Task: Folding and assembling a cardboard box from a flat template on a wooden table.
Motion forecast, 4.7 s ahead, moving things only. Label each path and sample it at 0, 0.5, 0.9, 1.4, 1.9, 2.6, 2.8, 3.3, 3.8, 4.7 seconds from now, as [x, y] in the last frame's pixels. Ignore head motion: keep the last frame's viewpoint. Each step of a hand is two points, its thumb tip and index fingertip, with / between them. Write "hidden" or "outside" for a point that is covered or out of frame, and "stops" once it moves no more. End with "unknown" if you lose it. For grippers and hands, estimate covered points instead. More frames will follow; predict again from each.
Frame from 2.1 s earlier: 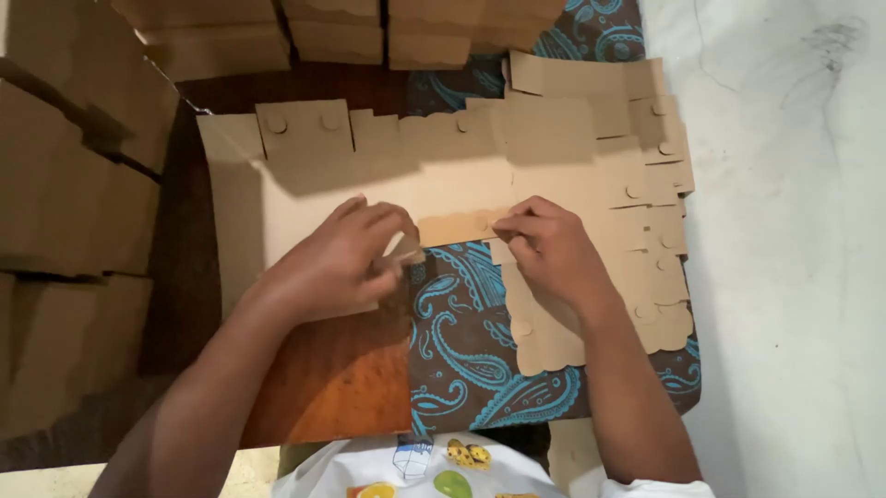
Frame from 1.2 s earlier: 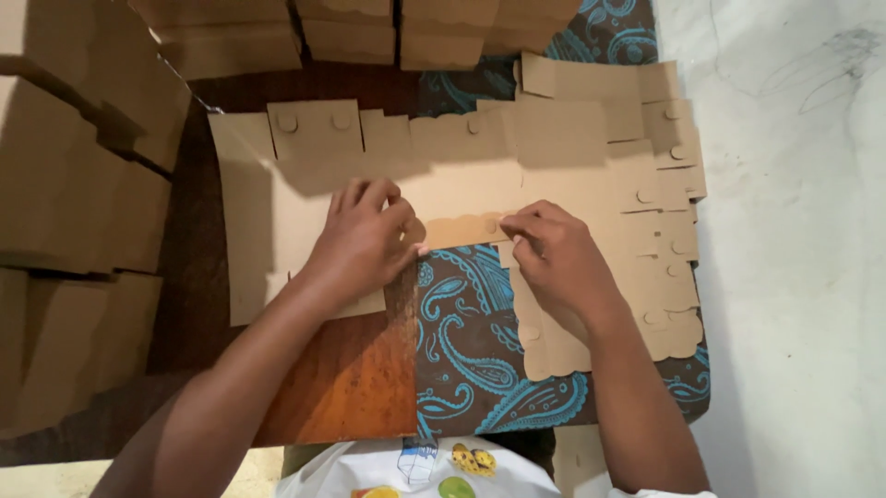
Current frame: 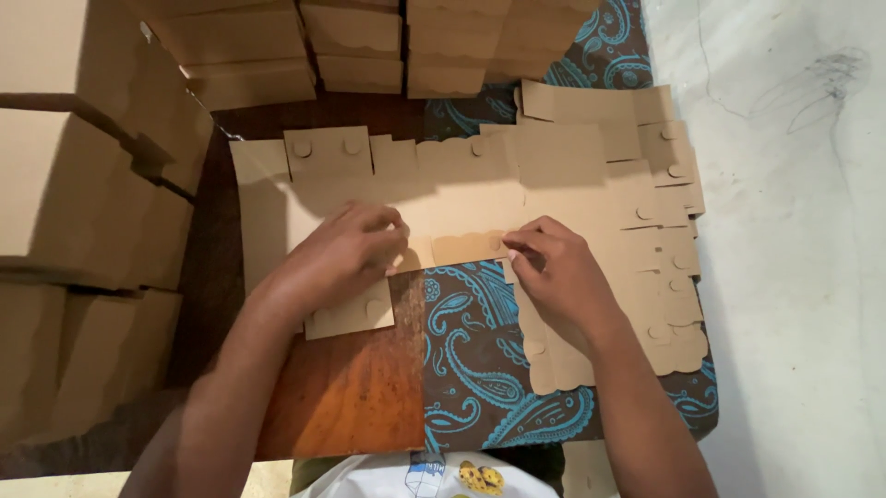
left hand: [393, 275]/[400, 253] [362, 334]/[392, 262] [359, 266]/[376, 262] [352, 246]/[354, 220] [367, 260]/[358, 244] [365, 261]/[351, 233] [347, 259]/[325, 257] [314, 264]/[307, 245] [331, 264]/[287, 233] [305, 245]/[259, 209]

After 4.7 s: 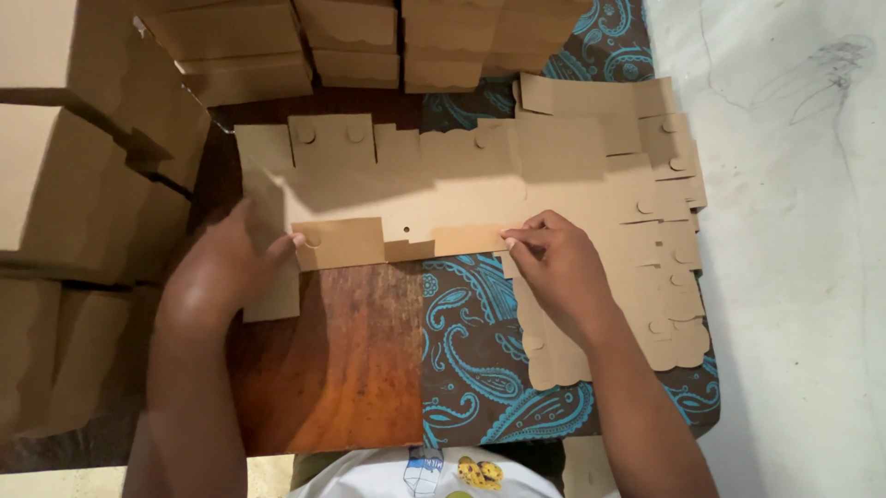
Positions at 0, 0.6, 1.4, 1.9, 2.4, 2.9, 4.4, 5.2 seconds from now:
flat brown cardboard box template: [403, 221] [459, 193] [467, 183] [468, 186] [465, 185] [465, 186] [465, 185] [462, 215]
left hand: [299, 241]/[253, 206] [329, 316]/[334, 221] [343, 218]/[342, 188] [363, 229]/[354, 210] [347, 224]/[347, 208] [329, 222]/[343, 207] [344, 236]/[337, 170] [358, 265]/[365, 265]
right hand: [511, 239]/[506, 233] [542, 236]/[559, 213] [548, 230]/[567, 209] [549, 230]/[567, 209] [549, 232]/[566, 213] [547, 234]/[565, 211] [561, 213]/[578, 187] [518, 286]/[507, 274]

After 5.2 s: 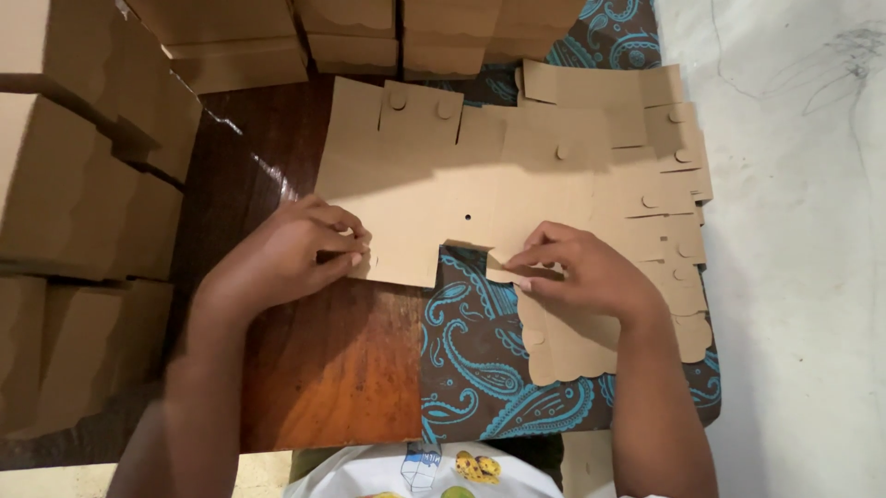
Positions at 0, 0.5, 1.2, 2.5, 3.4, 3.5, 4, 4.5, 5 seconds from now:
flat brown cardboard box template: [464, 209] [464, 212] [457, 216] [418, 280] [416, 278] [416, 277] [416, 279] stops
left hand: [357, 260]/[364, 261] [379, 264]/[384, 253] [399, 283]/[437, 282] [478, 265]/[470, 206] [478, 263]/[470, 206] [479, 263]/[471, 204] [474, 268]/[479, 240] [478, 262]/[468, 257] [473, 257]/[475, 251]
right hand: [521, 282]/[509, 270] [555, 266]/[525, 273] [577, 251]/[570, 226] [525, 240]/[526, 237] [539, 223]/[532, 210] [546, 222]/[535, 211] [556, 209]/[537, 202] [517, 243]/[496, 237] [511, 255]/[492, 231]

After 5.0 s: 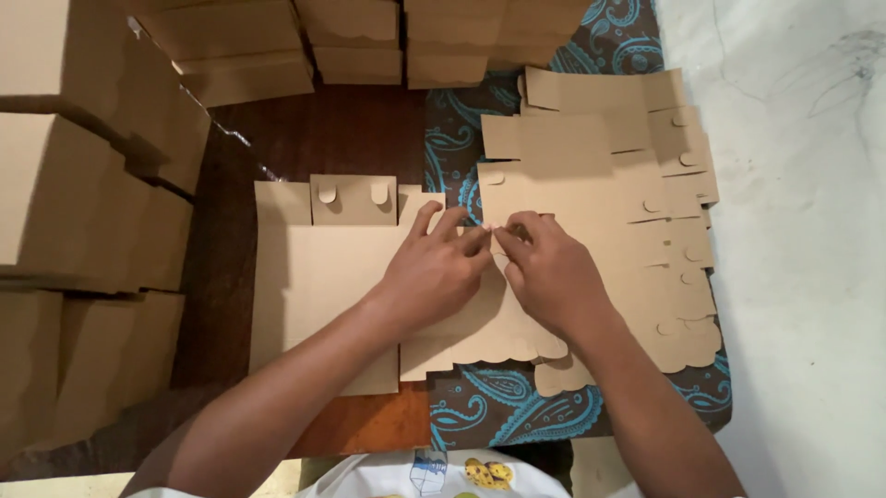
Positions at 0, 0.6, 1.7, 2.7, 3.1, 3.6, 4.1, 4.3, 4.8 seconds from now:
left hand: [479, 263]/[481, 257] [475, 260]/[479, 251] [462, 245]/[461, 237] [439, 246]/[437, 243] [429, 243]/[430, 243] [423, 246]/[419, 248] [406, 259]/[399, 246] [402, 261]/[394, 251] [370, 240]/[369, 162]
right hand: [518, 260]/[498, 236] [518, 259]/[493, 235] [534, 237]/[524, 228] [531, 232]/[531, 230] [530, 234]/[532, 232] [528, 238]/[536, 233] [525, 238]/[535, 232] [526, 237]/[536, 232] [536, 228]/[558, 210]

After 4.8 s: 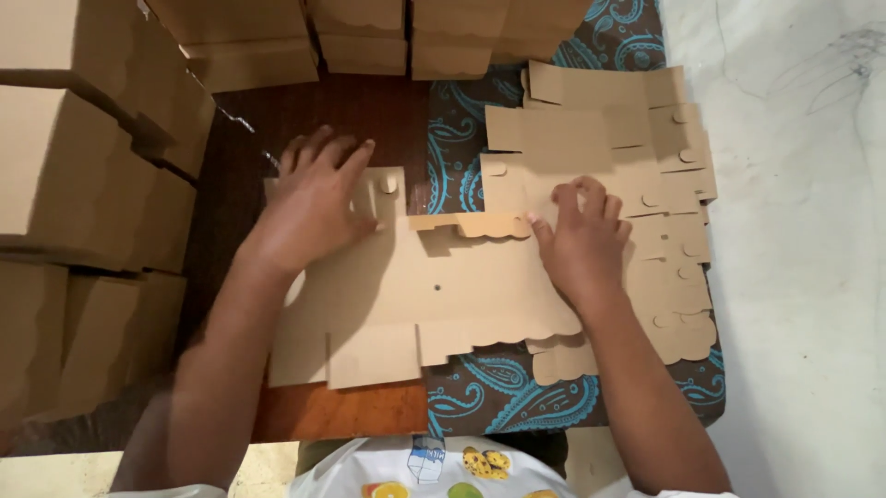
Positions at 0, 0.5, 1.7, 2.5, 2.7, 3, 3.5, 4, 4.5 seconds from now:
flat brown cardboard box template: [433, 282] [475, 248] [472, 251] [472, 253] [471, 251] [469, 252] [467, 251] [471, 243] [471, 242]
left hand: [370, 227]/[372, 150] [400, 204]/[412, 161] [410, 227]/[416, 223] [427, 234]/[435, 203] [409, 229]/[410, 215] [382, 228]/[379, 214] [369, 229]/[368, 146] [357, 210]/[345, 219] [353, 222]/[369, 204]
right hand: [535, 219]/[557, 202] [574, 189]/[600, 161] [478, 232]/[462, 223] [459, 214]/[448, 201] [459, 217]/[450, 201] [460, 214]/[448, 201] [462, 212]/[448, 200] [459, 215]/[453, 192] [459, 213]/[454, 193]

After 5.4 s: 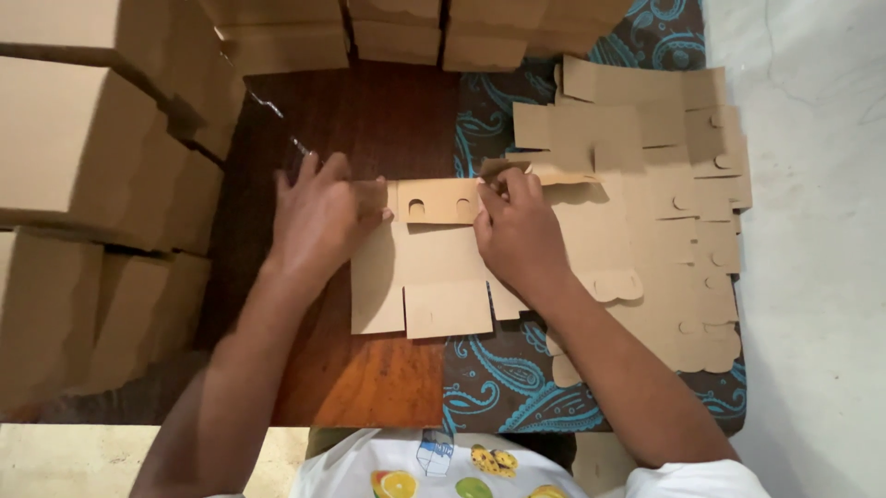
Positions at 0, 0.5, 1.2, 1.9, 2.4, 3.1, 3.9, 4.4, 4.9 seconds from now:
flat brown cardboard box template: [498, 241] [499, 242] [477, 248] [478, 246] [479, 244] [466, 234] [462, 256] [459, 259] [456, 261]
left hand: [386, 215]/[365, 200] [376, 225]/[351, 186] [347, 170]/[327, 174] [434, 237]/[428, 188] [450, 248]/[439, 181] [381, 240]/[373, 167] [452, 210]/[486, 152] [471, 219]/[471, 181] [431, 195]/[421, 164]
right hand: [487, 212]/[482, 189] [489, 214]/[482, 192] [523, 200]/[511, 189] [510, 216]/[500, 174] [491, 219]/[483, 173] [590, 153]/[595, 137] [521, 179]/[509, 168] [511, 194]/[480, 168] [541, 189]/[527, 183]

